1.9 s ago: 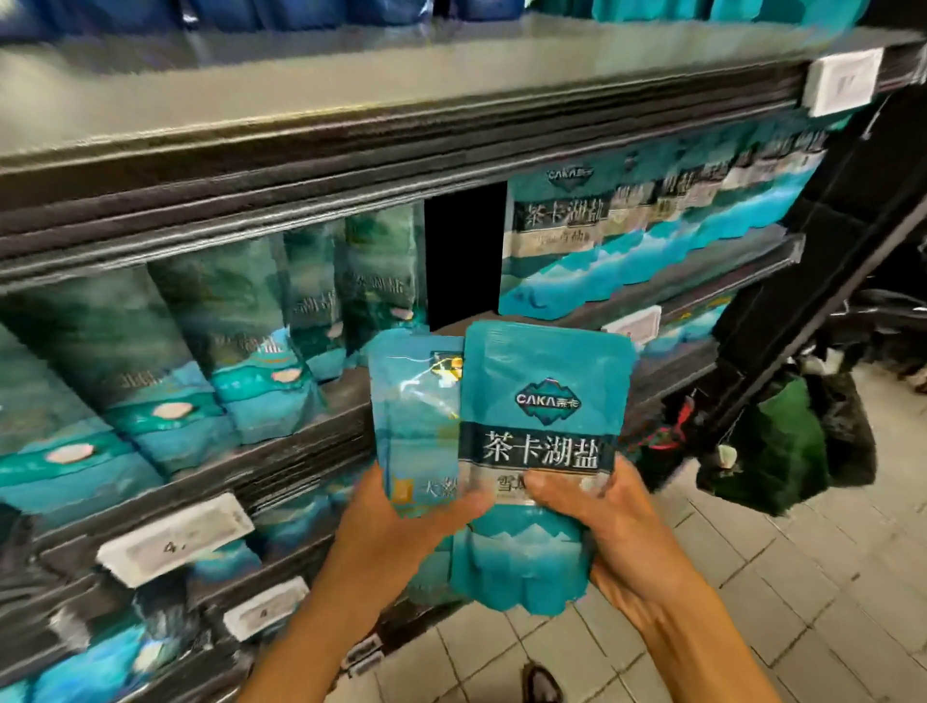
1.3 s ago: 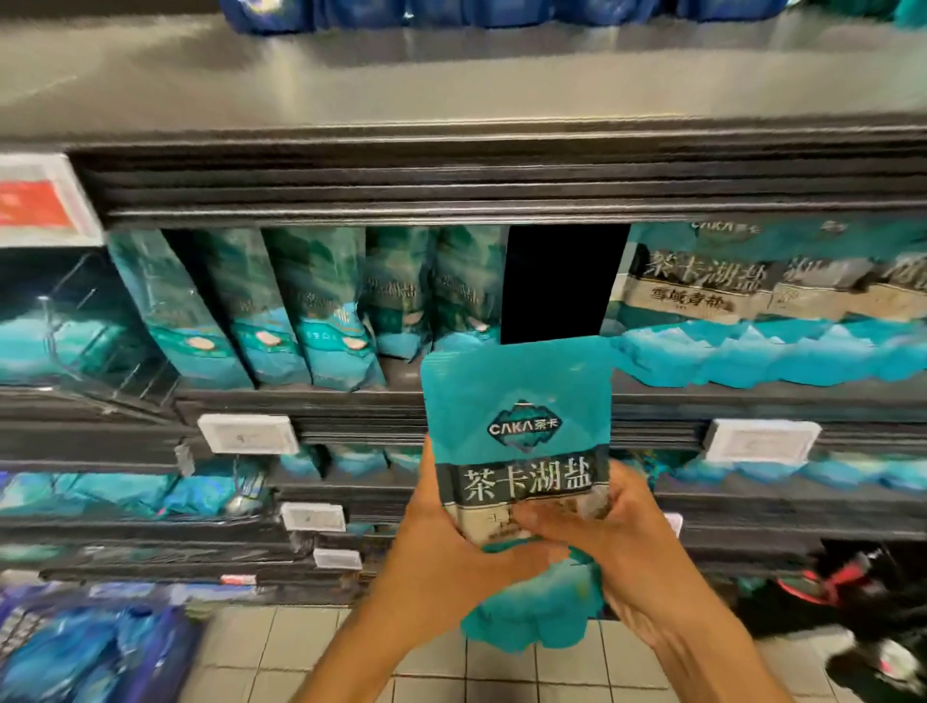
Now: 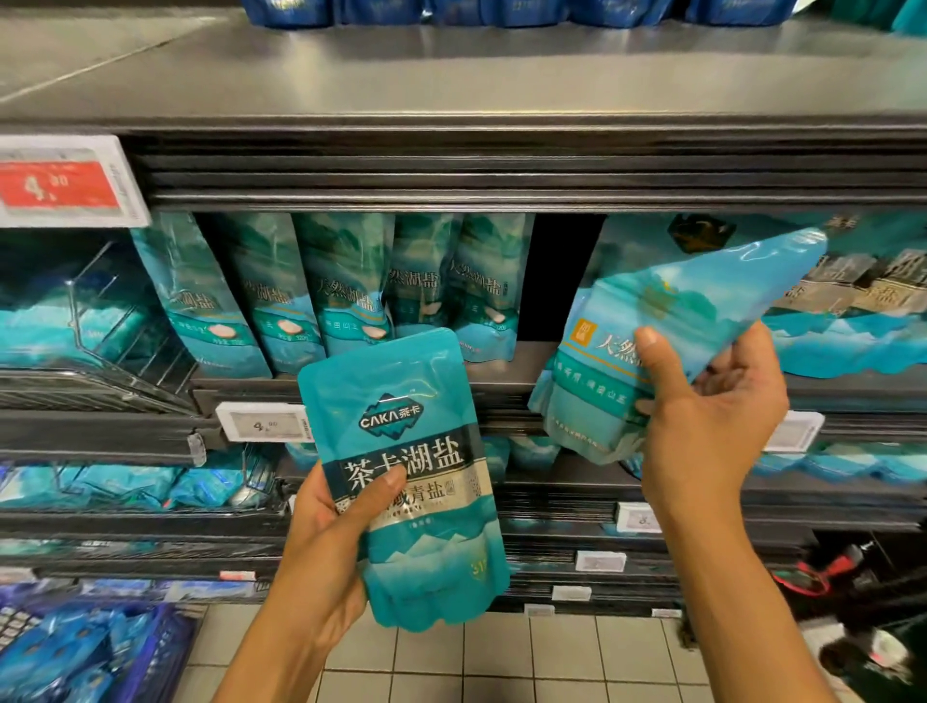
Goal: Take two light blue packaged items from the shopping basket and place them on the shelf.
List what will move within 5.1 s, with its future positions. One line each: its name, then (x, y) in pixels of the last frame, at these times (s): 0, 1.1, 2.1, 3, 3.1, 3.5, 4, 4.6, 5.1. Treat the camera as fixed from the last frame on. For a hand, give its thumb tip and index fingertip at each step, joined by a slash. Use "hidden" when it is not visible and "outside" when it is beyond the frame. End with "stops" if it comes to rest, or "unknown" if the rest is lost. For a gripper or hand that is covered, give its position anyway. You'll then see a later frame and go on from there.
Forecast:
light teal salt pouch: (659, 341) (571, 292) (557, 263) stops
teal CAKA salt pouch with black label: (406, 478) (406, 496) (559, 405) (662, 314) (671, 326) (649, 314) (629, 290) stops
left hand: (399, 483)/(391, 447) (397, 502)/(391, 461) (572, 421)/(555, 377) (605, 344)/(581, 344) (612, 359)/(593, 365) (602, 346)/(584, 360) (583, 313)/(557, 329) (591, 340)/(554, 326) (583, 334)/(550, 333)
right hand: (644, 330)/(688, 310) (539, 341)/(590, 327) (576, 476)/(579, 431) (644, 361)/(663, 332) (655, 380)/(674, 345) (645, 364)/(661, 346) (636, 322)/(686, 336) (637, 346)/(670, 346) (632, 340)/(663, 343)

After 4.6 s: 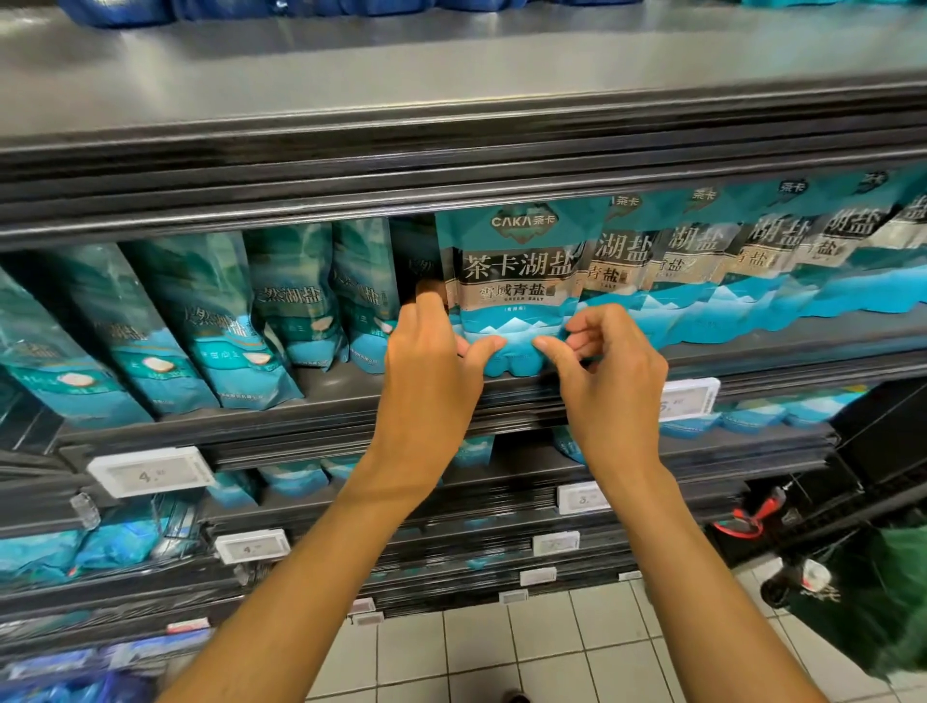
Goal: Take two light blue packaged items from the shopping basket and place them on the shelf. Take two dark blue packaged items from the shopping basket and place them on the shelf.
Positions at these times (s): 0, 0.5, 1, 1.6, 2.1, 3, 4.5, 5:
left hand: (494, 336)/(450, 328) (486, 331)/(451, 334) (490, 343)/(451, 301) (335, 474)/(354, 475) outside outside outside outside
right hand: (540, 336)/(571, 332) (534, 331)/(563, 330) (535, 339)/(561, 342) (494, 450)/(509, 478) (418, 695)/outside outside outside outside

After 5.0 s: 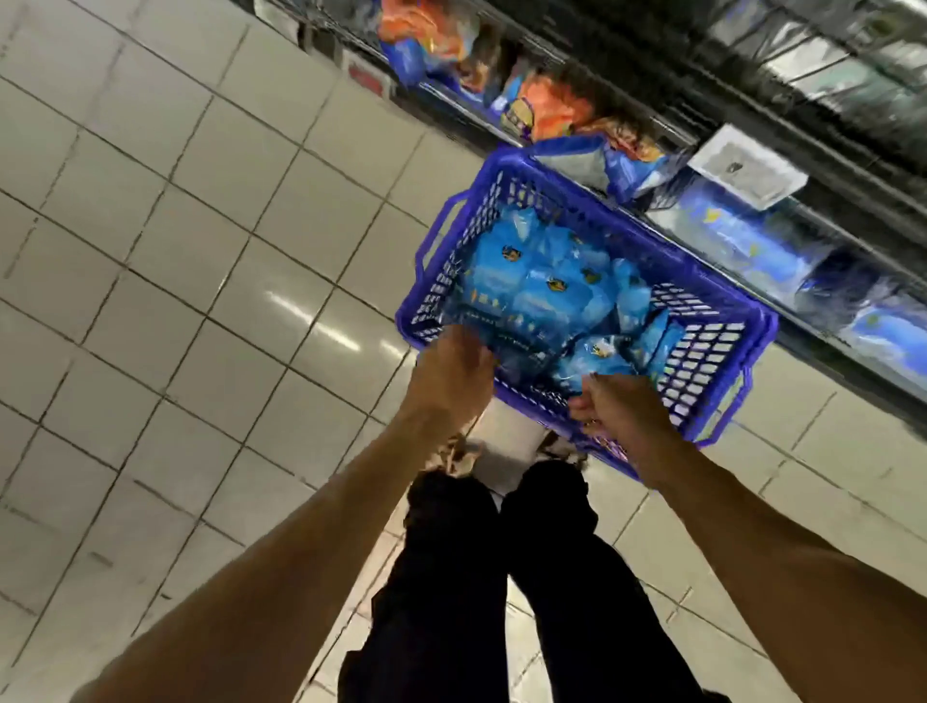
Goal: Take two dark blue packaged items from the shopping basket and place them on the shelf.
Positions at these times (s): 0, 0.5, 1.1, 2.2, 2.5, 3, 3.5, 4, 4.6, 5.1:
dark blue salt pouch: (492, 278) (496, 278) (505, 323) hidden hidden hidden hidden hidden hidden hidden
dark blue salt pouch: (540, 312) (546, 318) (601, 368) hidden hidden hidden hidden hidden hidden hidden
left hand: (479, 343)/(480, 348) (504, 313)/(476, 303) (517, 338)/(514, 328) unknown
right hand: (582, 376)/(573, 395) (509, 333)/(544, 349) (580, 382)/(583, 372) unknown

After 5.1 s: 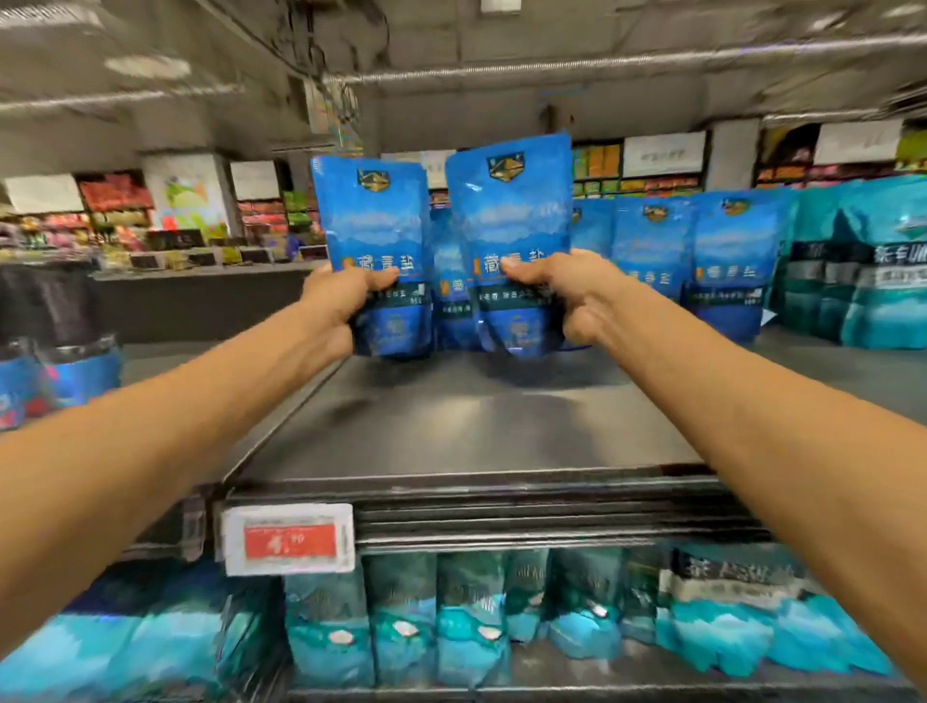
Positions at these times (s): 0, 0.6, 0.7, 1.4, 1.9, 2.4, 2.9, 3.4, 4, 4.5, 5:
dark blue salt pouch: (377, 258) (385, 291) (386, 288) (387, 289) (394, 304) (394, 304) hidden hidden hidden hidden hidden
dark blue salt pouch: (513, 249) (456, 288) (459, 285) (458, 286) (466, 299) (466, 299) hidden hidden hidden hidden hidden
left hand: (401, 281)/(395, 263) (404, 339)/(394, 322) (402, 336)/(392, 318) (398, 350)/(357, 321) (334, 320)/(345, 316) outside outside unknown
right hand: (494, 270)/(498, 268) (462, 334)/(474, 326) (460, 329)/(474, 322) (462, 330)/(505, 317) (464, 344)/(493, 372) outside outside outside outside outside outside

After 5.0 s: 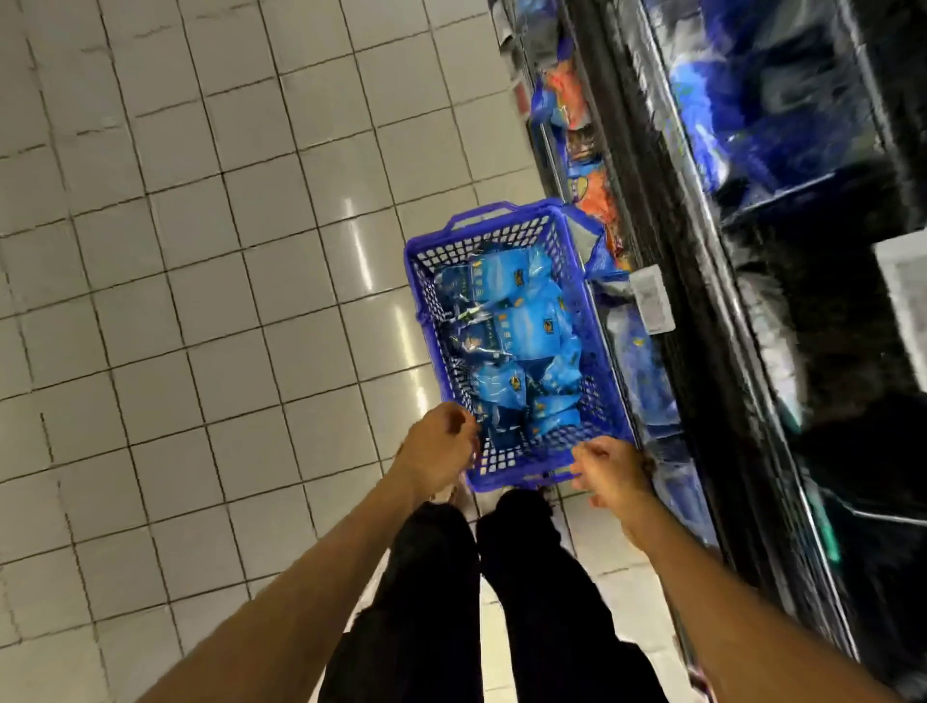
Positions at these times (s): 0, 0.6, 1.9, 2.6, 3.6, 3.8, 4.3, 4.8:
dark blue salt pouch: (514, 330) (516, 330) (270, 529) hidden hidden hidden hidden hidden
dark blue salt pouch: hidden (553, 307) (602, 562) hidden hidden hidden hidden hidden
left hand: (472, 418)/(473, 434) (503, 355)/(481, 310) (266, 639)/(279, 482) unknown
right hand: (574, 451)/(570, 457) (526, 349)/(538, 350) (606, 688)/(592, 522) unknown

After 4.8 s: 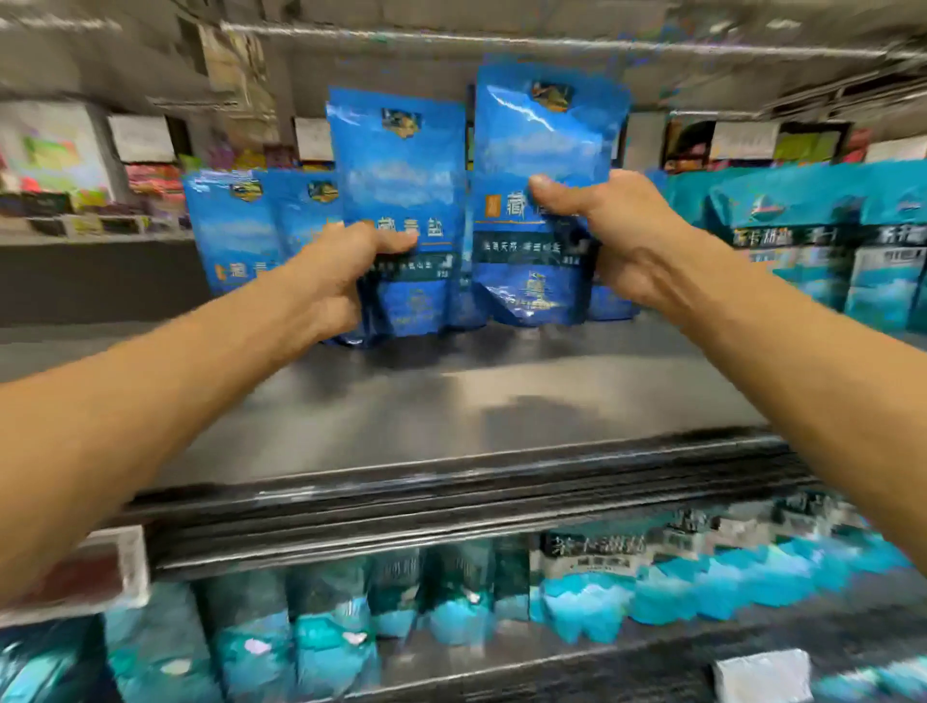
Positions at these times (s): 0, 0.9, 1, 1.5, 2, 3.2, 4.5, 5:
dark blue salt pouch: (401, 217) (398, 258) (393, 257) (393, 257) (392, 257) (351, 406) hidden hidden
dark blue salt pouch: (540, 199) (469, 261) (465, 260) (464, 259) (466, 258) (393, 405) hidden hidden
left hand: (419, 245)/(420, 235) (419, 320)/(372, 335) (415, 318)/(366, 337) (409, 300)/(367, 332) (402, 301)/(365, 335) outside unknown
right hand: (527, 191)/(523, 185) (472, 298)/(480, 289) (468, 296)/(481, 295) (464, 272)/(473, 272) (467, 290)/(494, 297) outside outside outside

